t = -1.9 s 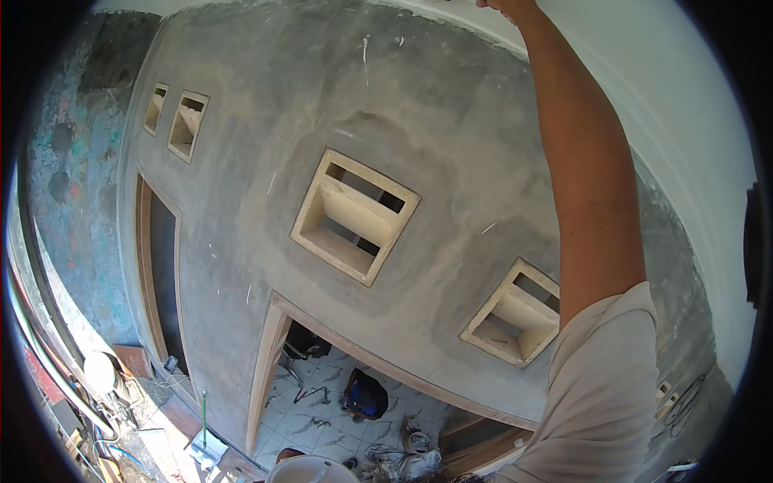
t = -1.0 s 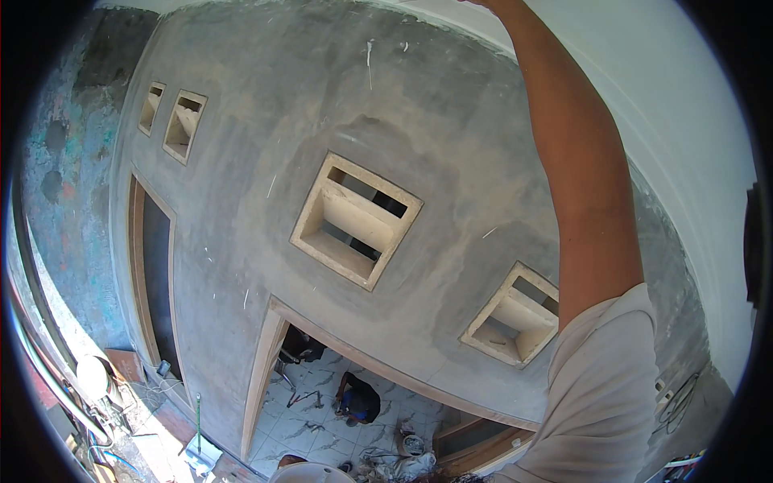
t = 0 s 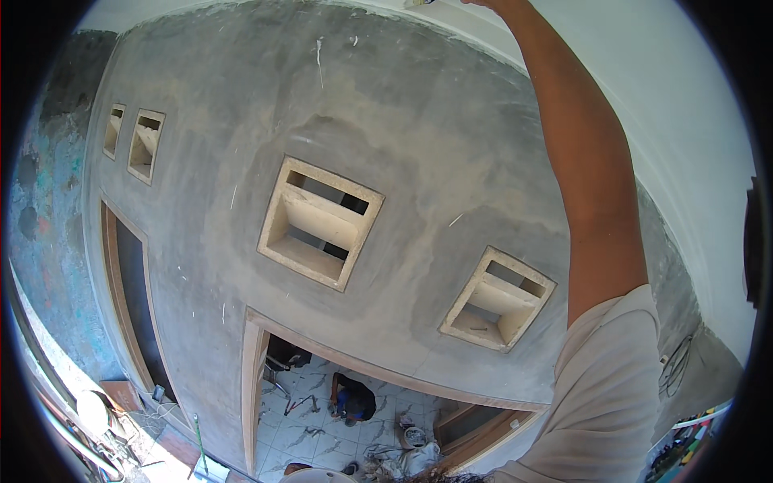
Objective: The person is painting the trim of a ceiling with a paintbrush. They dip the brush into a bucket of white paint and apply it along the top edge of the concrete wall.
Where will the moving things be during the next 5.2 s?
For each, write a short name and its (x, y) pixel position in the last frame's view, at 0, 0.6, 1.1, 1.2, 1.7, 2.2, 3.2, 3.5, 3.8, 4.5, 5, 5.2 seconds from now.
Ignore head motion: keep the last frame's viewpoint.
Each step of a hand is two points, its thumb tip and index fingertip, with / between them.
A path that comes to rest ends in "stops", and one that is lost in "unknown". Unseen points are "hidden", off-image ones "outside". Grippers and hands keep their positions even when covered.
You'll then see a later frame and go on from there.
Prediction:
blue-handled paintbrush: (425, 2) (423, 0) outside outside (520, 36) (602, 94) (390, 7) (468, 38) (566, 105) (569, 119) (508, 65) (582, 122)
right hand: (477, 0)/outside outside outside outside outside (628, 95)/(615, 83) (411, 21)/(412, 22) (492, 70)/(490, 52) (579, 134)/(571, 109) (570, 148)/(571, 130) (511, 95)/(508, 85) (589, 153)/(588, 136)

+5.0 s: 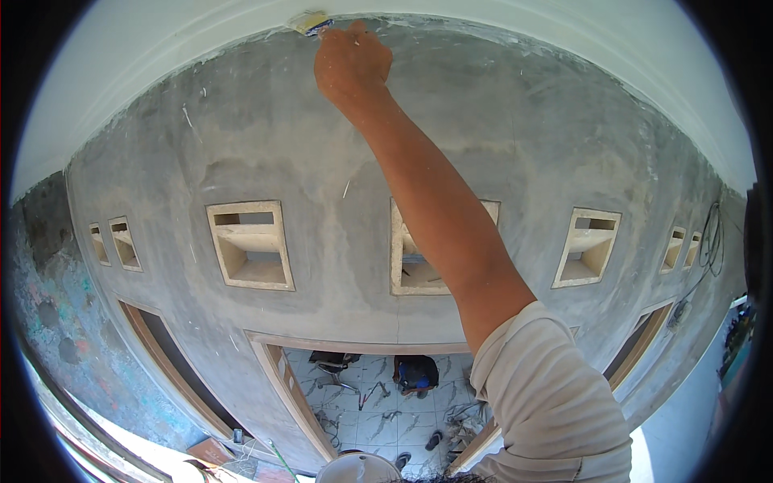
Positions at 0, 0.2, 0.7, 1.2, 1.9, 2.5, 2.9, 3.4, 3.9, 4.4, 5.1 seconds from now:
blue-handled paintbrush: (319, 27) (439, 23) (488, 34) (615, 90) (277, 27) (257, 18) (249, 16) (240, 13) (259, 297) (365, 482) outside
small white paint bucket: (359, 471) (354, 472) (358, 466) (357, 468) (360, 471) (356, 468) (354, 466) (351, 463) (354, 467) outside outside
right hand: (337, 51)/(336, 41) (467, 50)/(460, 32) (497, 64)/(490, 47) (620, 110)/(617, 96) (317, 27)/(304, 22) outside (226, 13)/(220, 15) (255, 31)/(255, 26) (304, 289)/(288, 289) (383, 472)/(380, 471) (395, 482)/(396, 480)

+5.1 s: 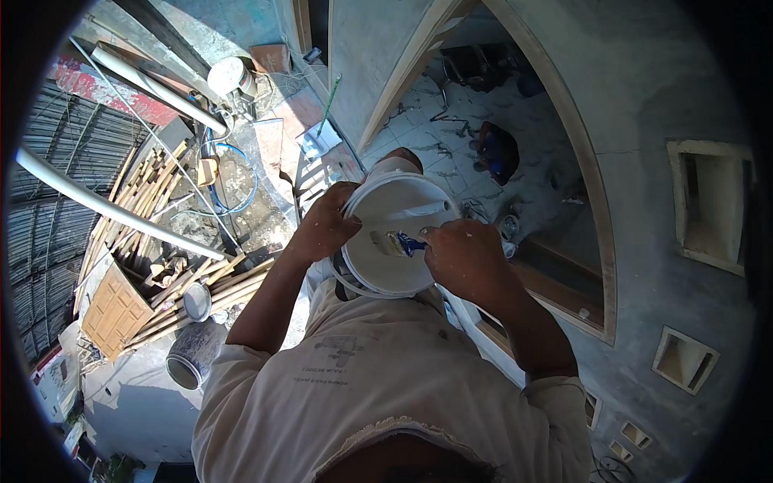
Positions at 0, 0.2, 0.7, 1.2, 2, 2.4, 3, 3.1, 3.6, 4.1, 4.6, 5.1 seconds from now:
blue-handled paintbrush: (405, 244) (408, 248) (424, 249) (443, 237) (437, 237) (444, 252) (450, 235) (453, 220) hidden hidden hidden hidden
small white paint bucket: (397, 235) (399, 234) (399, 234) (400, 232) (401, 231) (400, 229) (400, 218) (401, 208) (404, 180) (405, 167) (406, 163) hidden
left hand: (357, 220)/(367, 195) (364, 223)/(368, 198) (364, 223)/(368, 194) (361, 219)/(365, 190) (362, 219)/(367, 191) (363, 218)/(366, 189) (354, 210)/(359, 189) (353, 206)/(356, 183) (345, 196)/(356, 185) (351, 190)/(347, 172) (351, 190)/(351, 174) (351, 190)/(345, 170)
right hand: (430, 251)/(432, 248) (433, 250)/(432, 248) (452, 258)/(455, 247) (472, 253)/(471, 246) (469, 255)/(467, 239) (469, 267)/(470, 265) (470, 258)/(469, 246) (477, 246)/(473, 234) unknown

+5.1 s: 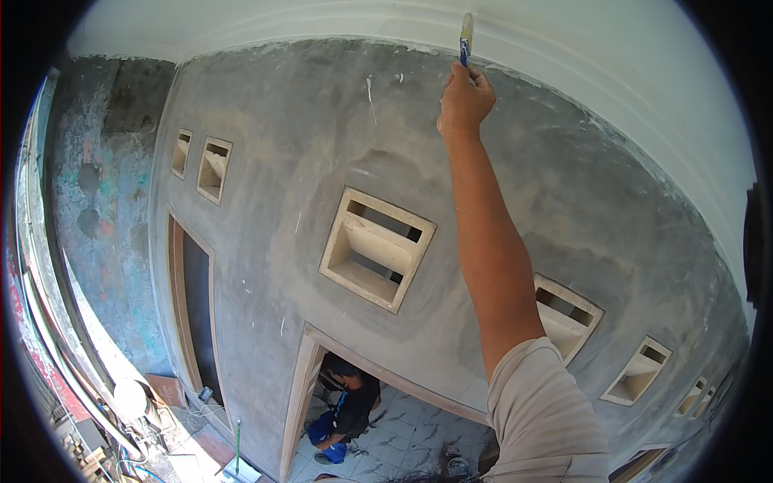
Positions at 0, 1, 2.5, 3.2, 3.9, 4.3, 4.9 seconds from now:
blue-handled paintbrush: (465, 45) (386, 29) (604, 92) (650, 137) (684, 168) (713, 186) (707, 197)
left hand: outside outside outside outside stops
right hand: (453, 62)/(453, 65) (385, 42)/(387, 46) (605, 114)/(605, 122) (646, 157)/(643, 162) (683, 183)/(682, 180) (719, 203)/(715, 208) (706, 212)/(701, 213)

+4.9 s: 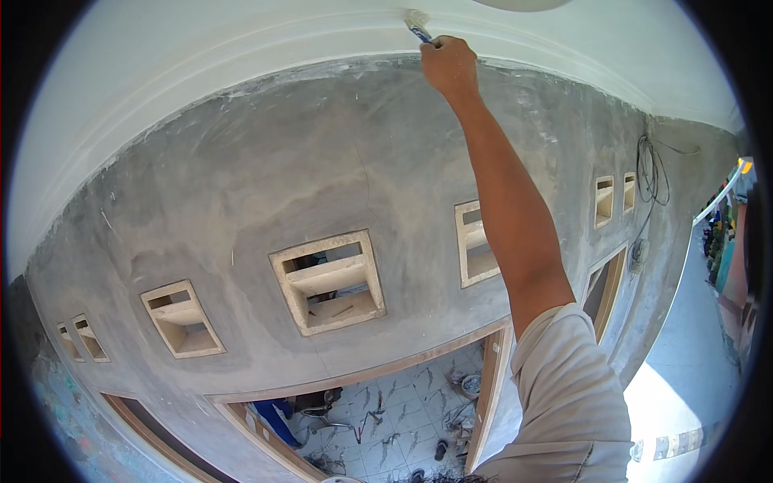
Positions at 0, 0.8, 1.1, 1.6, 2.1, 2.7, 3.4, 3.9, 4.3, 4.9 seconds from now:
blue-handled paintbrush: (420, 33) (108, 139) (113, 129) (122, 112) (134, 93) (162, 95) (254, 57) (527, 46) (401, 40) hidden
small white paint bucket: (342, 481) outside outside outside outside outside outside outside stops
right hand: (427, 47)/(427, 52) (122, 136)/(121, 129) (123, 125)/(121, 122) (109, 134)/(111, 125) (151, 78)/(153, 66) (179, 77)/(183, 69) (277, 39)/(282, 43) (541, 41)/(542, 44) (431, 38)/(429, 34) (436, 45)/(436, 39)

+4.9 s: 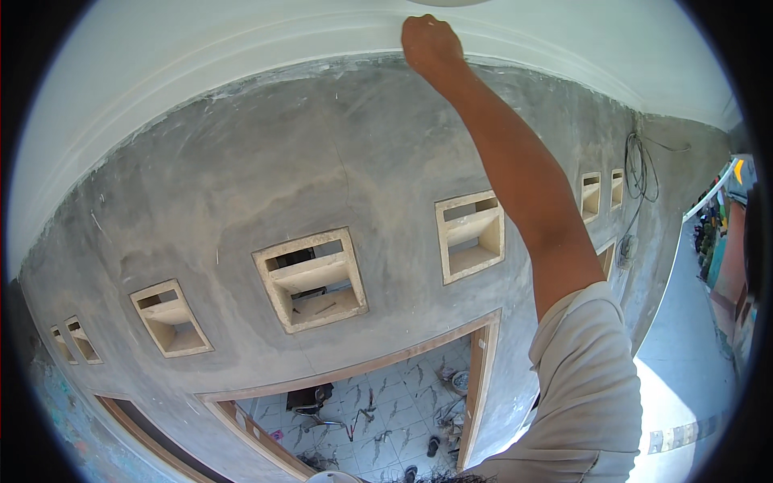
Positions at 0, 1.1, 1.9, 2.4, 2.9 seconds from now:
blue-handled paintbrush: hidden (356, 436) (329, 452) (337, 451) (346, 459)
small white paint bucket: (335, 479) hidden hidden outside outside
left hand: outside (347, 471)/(345, 467) (353, 464)/(352, 463) outside outside
right hand: (413, 44)/(413, 38) (364, 458)/(365, 456) (341, 472)/(343, 471) (347, 473)/(346, 467) (354, 480)/(356, 478)

